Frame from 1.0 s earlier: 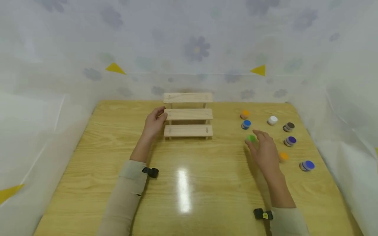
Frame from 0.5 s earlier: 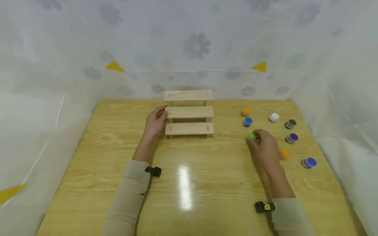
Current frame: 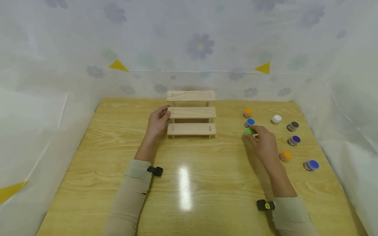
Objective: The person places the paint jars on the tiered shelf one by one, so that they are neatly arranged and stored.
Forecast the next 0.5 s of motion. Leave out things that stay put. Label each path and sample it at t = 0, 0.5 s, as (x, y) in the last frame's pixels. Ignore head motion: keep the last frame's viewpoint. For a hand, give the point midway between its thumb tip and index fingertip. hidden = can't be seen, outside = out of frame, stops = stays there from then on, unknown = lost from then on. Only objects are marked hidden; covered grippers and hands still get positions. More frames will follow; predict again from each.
green-lidded paint jar: (248, 133) (225, 113)
right hand: (249, 131) (226, 112)

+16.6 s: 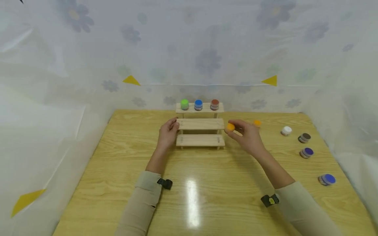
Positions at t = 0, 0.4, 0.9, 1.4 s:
orange-lidded paint jar: (230, 128) (211, 122) (194, 120) (187, 122)
right hand: (230, 127) (210, 120) (193, 119) (186, 121)

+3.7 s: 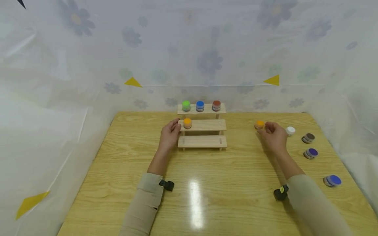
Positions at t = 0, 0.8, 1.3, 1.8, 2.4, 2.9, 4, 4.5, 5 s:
orange-lidded paint jar: (260, 125) (260, 124) (255, 122) (239, 121) (216, 122) (203, 122) stops
right hand: (264, 126) (261, 123) (255, 121) (239, 121) (216, 122) (203, 121) (230, 128) (261, 142) (291, 156)

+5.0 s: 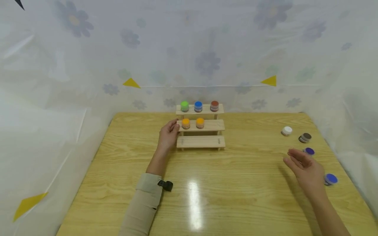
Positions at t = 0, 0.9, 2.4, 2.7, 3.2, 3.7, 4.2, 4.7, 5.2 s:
royal blue-lidded paint jar: (330, 180) (331, 179) (297, 156) (279, 146) (246, 131) (223, 123) (215, 122) stops
right hand: (289, 155) (333, 172) (298, 157) (280, 145) (247, 130) (224, 122) (216, 121) (218, 122) (239, 129)

